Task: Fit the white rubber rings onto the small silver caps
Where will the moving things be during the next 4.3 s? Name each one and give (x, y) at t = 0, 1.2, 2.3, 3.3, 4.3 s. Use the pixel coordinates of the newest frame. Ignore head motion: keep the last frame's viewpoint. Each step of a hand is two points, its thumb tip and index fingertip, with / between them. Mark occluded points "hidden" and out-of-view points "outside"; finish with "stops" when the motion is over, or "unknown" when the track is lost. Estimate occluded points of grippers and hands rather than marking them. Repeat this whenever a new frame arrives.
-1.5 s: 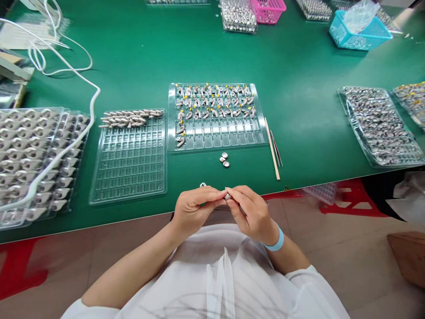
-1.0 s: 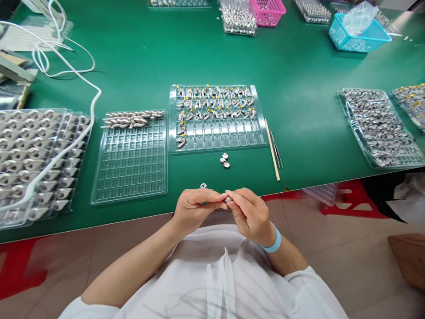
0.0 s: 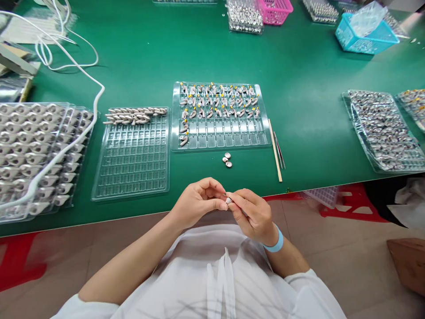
left hand: (230, 206)/(224, 196) (231, 206)/(229, 212) (225, 203)/(227, 211) (231, 202)/(228, 207) (229, 199)/(229, 206)

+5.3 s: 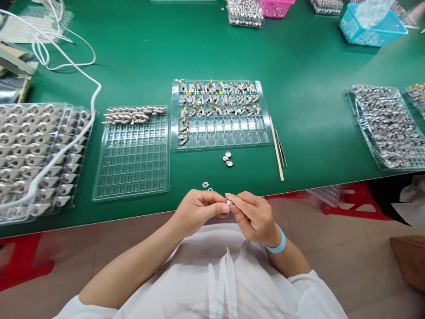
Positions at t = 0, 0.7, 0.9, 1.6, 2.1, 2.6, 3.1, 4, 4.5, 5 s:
left hand: (232, 208)/(231, 208) (231, 208)/(229, 212) (232, 204)/(229, 209) (227, 200)/(230, 205) (226, 201)/(229, 204) (228, 201)/(230, 202) (226, 200)/(233, 198) stops
right hand: (236, 209)/(226, 196) (234, 211)/(227, 195) (232, 208)/(224, 193) (235, 204)/(227, 188) (235, 205)/(226, 190) (236, 203)/(227, 189) stops

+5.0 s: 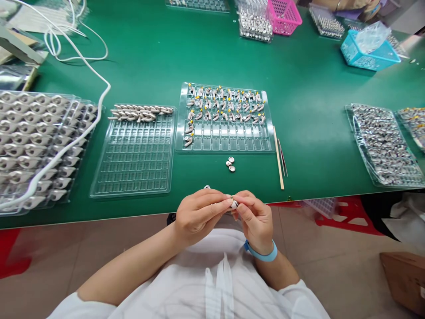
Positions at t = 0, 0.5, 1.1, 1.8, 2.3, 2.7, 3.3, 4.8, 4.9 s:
right hand: (240, 207)/(237, 200) (237, 212)/(234, 201) (239, 212)/(236, 205) (237, 213)/(236, 206) (236, 213)/(233, 205) (235, 213)/(232, 206) (236, 213)/(233, 209) (234, 210)/(228, 201) (236, 210)/(228, 202)

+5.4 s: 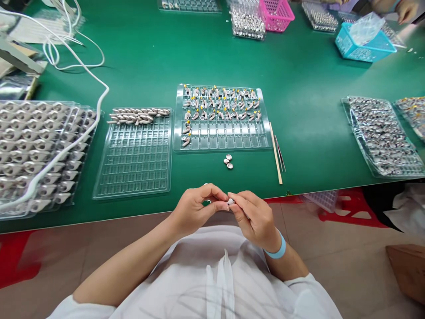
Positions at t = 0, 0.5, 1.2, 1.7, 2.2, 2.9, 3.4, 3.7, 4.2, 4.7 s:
left hand: (227, 204)/(226, 202) (227, 207)/(227, 210) (228, 209)/(228, 213) (223, 203)/(225, 209) (222, 200)/(222, 203) (228, 199)/(227, 199) (227, 202)/(231, 202) (228, 202)/(230, 200) (226, 204)/(233, 202) (227, 201)/(234, 198)
right hand: (235, 208)/(228, 197) (237, 213)/(228, 199) (237, 217)/(230, 203) (233, 210)/(226, 198) (230, 204)/(221, 192) (235, 201)/(227, 189) (237, 205)/(230, 193) stops

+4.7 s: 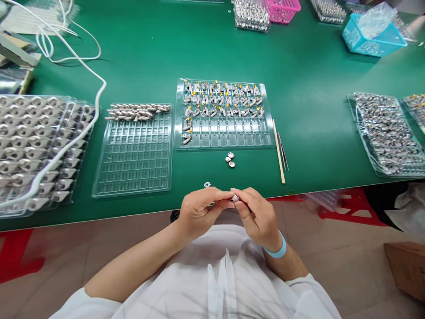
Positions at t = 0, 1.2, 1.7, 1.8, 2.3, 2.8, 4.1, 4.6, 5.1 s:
small beige shell with silver cap and yellow tab: (234, 198) (234, 203) (234, 205) (233, 206) (233, 209) (232, 208) (236, 197) (236, 200) (236, 203)
left hand: (230, 201)/(237, 198) (233, 210)/(235, 194) (236, 208)/(239, 196) (236, 210)/(238, 197) (235, 214)/(239, 200) (234, 212)/(238, 199) (237, 203)/(233, 197) (234, 204)/(237, 201) (233, 205)/(238, 203)
right hand: (240, 204)/(231, 191) (241, 209)/(233, 198) (240, 212)/(232, 199) (240, 213)/(233, 199) (240, 217)/(235, 203) (238, 216)/(234, 200) (240, 204)/(239, 189) (241, 207)/(237, 192) (242, 207)/(237, 198)

